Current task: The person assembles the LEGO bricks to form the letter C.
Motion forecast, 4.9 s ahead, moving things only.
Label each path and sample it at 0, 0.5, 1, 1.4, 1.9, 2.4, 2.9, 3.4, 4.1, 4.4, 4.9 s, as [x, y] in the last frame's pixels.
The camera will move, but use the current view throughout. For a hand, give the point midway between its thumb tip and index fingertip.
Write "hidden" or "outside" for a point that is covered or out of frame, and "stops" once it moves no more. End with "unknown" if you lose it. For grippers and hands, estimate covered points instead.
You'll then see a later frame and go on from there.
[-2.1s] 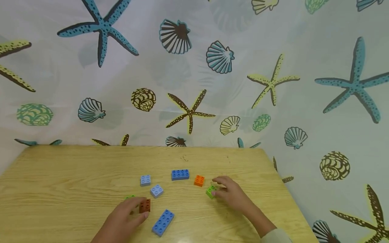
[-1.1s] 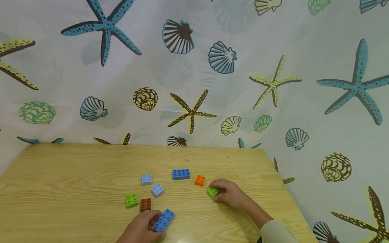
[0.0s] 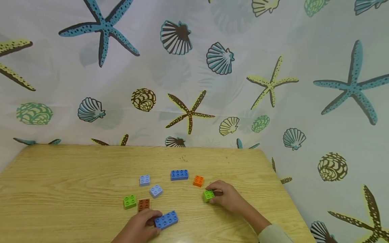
long blue LEGO brick: [166, 220] [170, 218] [175, 216] [179, 214] stops
green square LEGO brick: [208, 196] [205, 198] [200, 205] [197, 211] [195, 209] stops
left hand: [157, 214] [160, 210] [165, 207] [169, 206] [171, 205] [172, 205] [171, 205] [172, 205] [168, 201] [154, 193] [133, 189]
right hand: [196, 187] [192, 190] [188, 196] [185, 201] [183, 200] stops

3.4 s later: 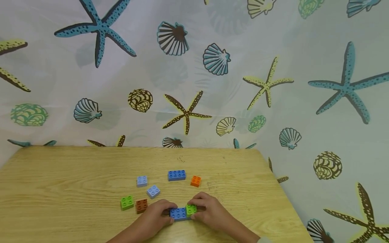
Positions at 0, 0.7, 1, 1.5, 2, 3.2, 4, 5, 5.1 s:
green square LEGO brick: [127, 202] [127, 202] [127, 202] [127, 202] [127, 202] [157, 204] [169, 212] stops
left hand: [169, 205] [165, 202] [151, 194] [130, 190] [128, 192] [154, 195] [166, 203] stops

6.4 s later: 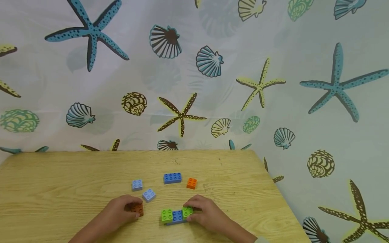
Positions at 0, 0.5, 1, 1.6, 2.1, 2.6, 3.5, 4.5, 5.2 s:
brown square LEGO brick: [138, 209] [142, 208] [152, 209] [163, 211] [167, 211] [167, 212] [166, 216] stops
light blue square LEGO brick: [149, 195] [149, 195] [149, 195] [149, 195] [149, 195] [149, 195] [149, 195] [149, 195] [159, 197]
left hand: [138, 200] [142, 198] [151, 199] [162, 202] [164, 202] [164, 203] [146, 188] [146, 187] [154, 189]

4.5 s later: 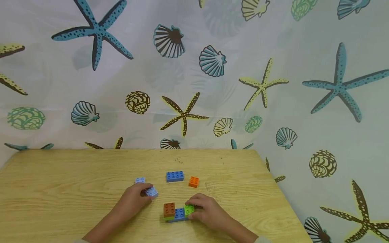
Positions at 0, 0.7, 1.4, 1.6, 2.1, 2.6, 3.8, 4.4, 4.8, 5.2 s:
light blue square LEGO brick: [151, 192] [161, 195] [169, 204] [169, 204] [170, 204] [170, 205] stops
left hand: [148, 185] [156, 187] [164, 195] [165, 194] [165, 195] [165, 197] [154, 188] [142, 177] [139, 175] [138, 175]

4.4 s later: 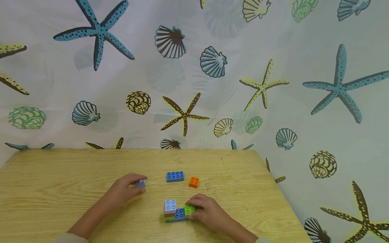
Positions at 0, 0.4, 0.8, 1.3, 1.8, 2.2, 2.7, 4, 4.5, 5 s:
light blue square LEGO brick: [140, 183] [141, 182] [140, 182] [142, 184] [151, 188] [160, 193] [169, 200] [172, 202] stops
left hand: [142, 177] [139, 175] [138, 175] [140, 177] [148, 180] [157, 184] [164, 190] [165, 191] [164, 192] [164, 194]
right hand: [177, 201] [177, 201] [177, 201] [177, 201] [177, 201] [178, 201] [177, 201] [177, 197] [166, 191] [164, 193]

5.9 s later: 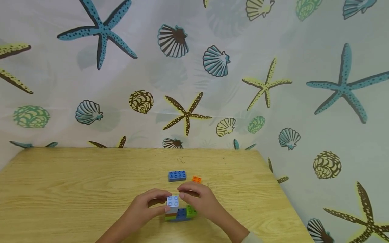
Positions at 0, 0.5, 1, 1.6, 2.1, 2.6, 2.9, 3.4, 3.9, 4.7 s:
long blue LEGO brick: [177, 175] [177, 175] [177, 175] [178, 176] [178, 176] [181, 178] [183, 181] [187, 188] [186, 197] [183, 199]
right hand: [170, 184] [178, 170] [172, 169] [170, 171] [171, 170] [174, 173] [176, 175] [179, 183] [179, 191] [178, 193]

